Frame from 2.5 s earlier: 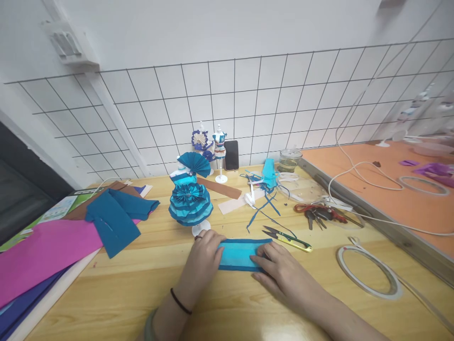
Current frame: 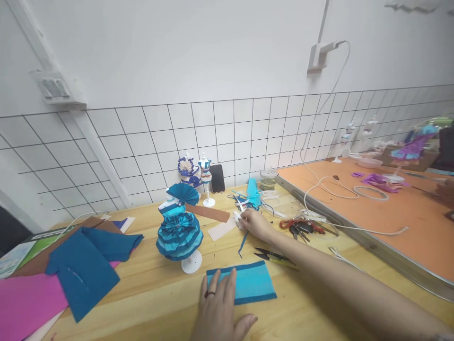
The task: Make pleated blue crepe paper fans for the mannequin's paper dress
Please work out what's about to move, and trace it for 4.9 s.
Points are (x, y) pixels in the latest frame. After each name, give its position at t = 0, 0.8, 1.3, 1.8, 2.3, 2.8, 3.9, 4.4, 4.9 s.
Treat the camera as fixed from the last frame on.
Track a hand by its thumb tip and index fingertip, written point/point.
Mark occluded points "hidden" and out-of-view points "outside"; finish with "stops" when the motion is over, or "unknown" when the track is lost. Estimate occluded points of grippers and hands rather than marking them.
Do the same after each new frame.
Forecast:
roll of white double-sided tape: (350, 280) (350, 280) (352, 282) outside (281, 295) (286, 288) (284, 279) (302, 291) (307, 297)
white tape backing scraps: (239, 219) (248, 201) stops
left hand: (249, 316)/(236, 272) (245, 302)/(237, 275) (242, 292)/(243, 284) (230, 284)/(256, 307) (244, 299)/(249, 302) (236, 294)/(254, 332) (250, 306)/(254, 326) (241, 293)/(248, 304) (235, 310)/(234, 318)
right hand: (242, 218)/(242, 223) (286, 223)/(291, 229) (349, 298)/(355, 309) (334, 332)/outside (294, 267)/(299, 291) (293, 265)/(294, 270) (291, 254)/(292, 261) (312, 267)/(323, 292) unknown

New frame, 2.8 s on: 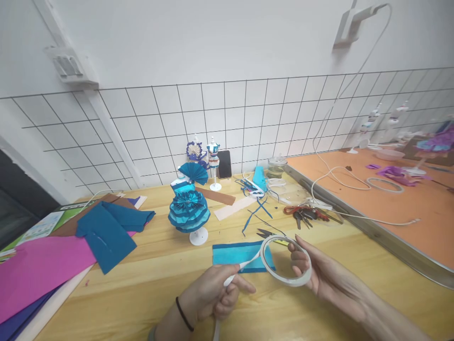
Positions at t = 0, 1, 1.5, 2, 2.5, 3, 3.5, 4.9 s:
light blue crepe paper strip with dark blue edge: (240, 261) (240, 261) (240, 261) (240, 261) (240, 261) (240, 262) (251, 231) (251, 229)
roll of white double-sided tape: (285, 260) (284, 252) (300, 262) (299, 270) (298, 278) (297, 284) stops
left hand: (238, 263)/(252, 293) (251, 271)/(253, 288) (243, 261)/(249, 271) (236, 275)/(235, 282) (237, 287)/(237, 294) (235, 297)/(240, 303) (234, 287)/(238, 296) (214, 252)/(215, 260)
right hand: (293, 242)/(295, 247) (293, 232)/(293, 238) (313, 244)/(320, 264) unknown

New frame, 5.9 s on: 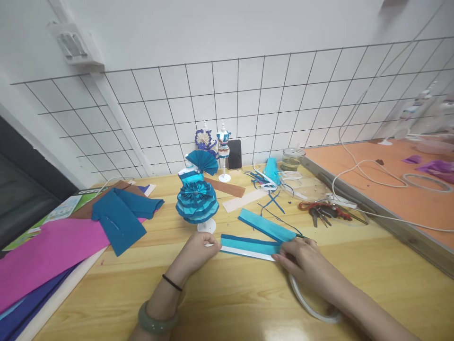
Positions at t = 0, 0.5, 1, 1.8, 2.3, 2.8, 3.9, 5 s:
left hand: (223, 245)/(217, 251) (219, 246)/(215, 250) (220, 245)/(215, 250) (220, 245)/(214, 250) (219, 246)/(214, 250) (220, 245)/(214, 249) (220, 243)/(214, 246) (273, 282)/(271, 260)

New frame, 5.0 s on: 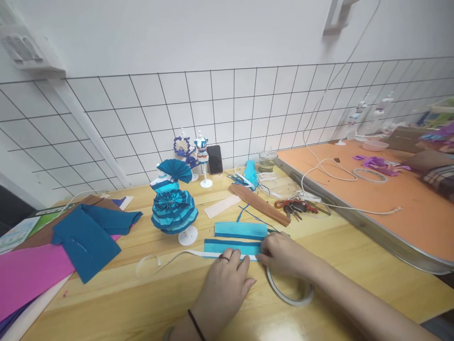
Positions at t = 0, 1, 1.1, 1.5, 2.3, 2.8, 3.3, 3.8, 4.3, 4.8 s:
light blue crepe paper strip with dark blue edge: (241, 230) (241, 230) (241, 230) (241, 230) (241, 230) (241, 230) (234, 247) (233, 241) (238, 225) (229, 271)
roll of white double-sided tape: (290, 280) (290, 285) (290, 284) (294, 278) (304, 267) (302, 264) (303, 268) stops
left hand: (253, 283)/(251, 261) (260, 275)/(262, 257) (260, 274)/(262, 256) (261, 275)/(264, 255) (263, 276)/(260, 250) (220, 281)/(221, 252) (208, 273)/(208, 246) (202, 265)/(208, 249) (203, 262)/(208, 241) (212, 271)/(210, 243)
right hand: (262, 254)/(271, 263) (268, 253)/(277, 258) (269, 252)/(277, 258) (276, 284)/(281, 279) (283, 277)/(278, 275) (280, 261)/(278, 261) (250, 248)/(245, 241) (251, 239)/(240, 233) (256, 221)/(248, 208) (243, 263)/(238, 254)

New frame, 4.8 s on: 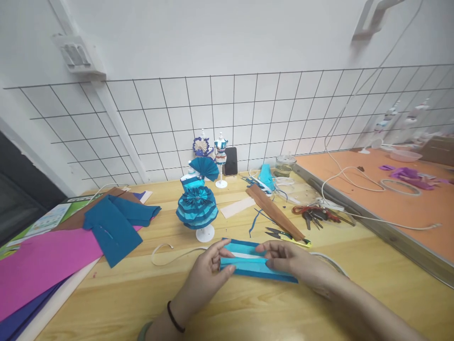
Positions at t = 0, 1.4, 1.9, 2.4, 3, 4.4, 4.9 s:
light blue crepe paper strip with dark blue edge: (255, 268) (246, 280) (245, 281) (252, 280) stops
left hand: (233, 268)/(230, 241) (198, 249)/(200, 250) (197, 242)/(204, 243) (215, 258)/(225, 253) (220, 253)/(222, 262) (216, 253)/(219, 262) (216, 253)/(220, 260)
right hand: (265, 263)/(258, 255) (270, 285)/(260, 288) (259, 284)/(248, 285) (226, 267)/(221, 258) (240, 275)/(231, 283) (303, 266)/(300, 279) unknown

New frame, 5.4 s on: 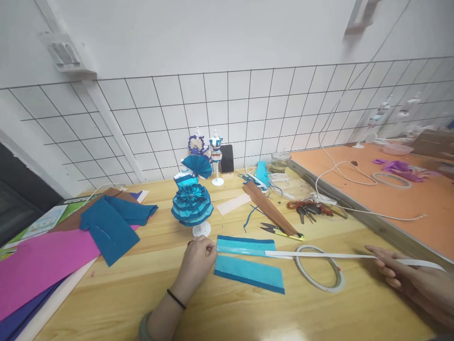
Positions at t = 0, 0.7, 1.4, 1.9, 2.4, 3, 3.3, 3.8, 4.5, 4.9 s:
light blue crepe paper strip with dark blue edge: (249, 274) (249, 274) (249, 274) (249, 274) (249, 274) (247, 271) (246, 277) (245, 262) stops
left hand: (212, 248)/(215, 255) (213, 247)/(216, 255) (213, 248)/(215, 255) (213, 247)/(216, 254) (214, 247)/(215, 252) (218, 251)/(219, 255) (222, 262)/(221, 261) (219, 251)/(220, 250) (218, 250)/(216, 235) (219, 249)/(217, 235)

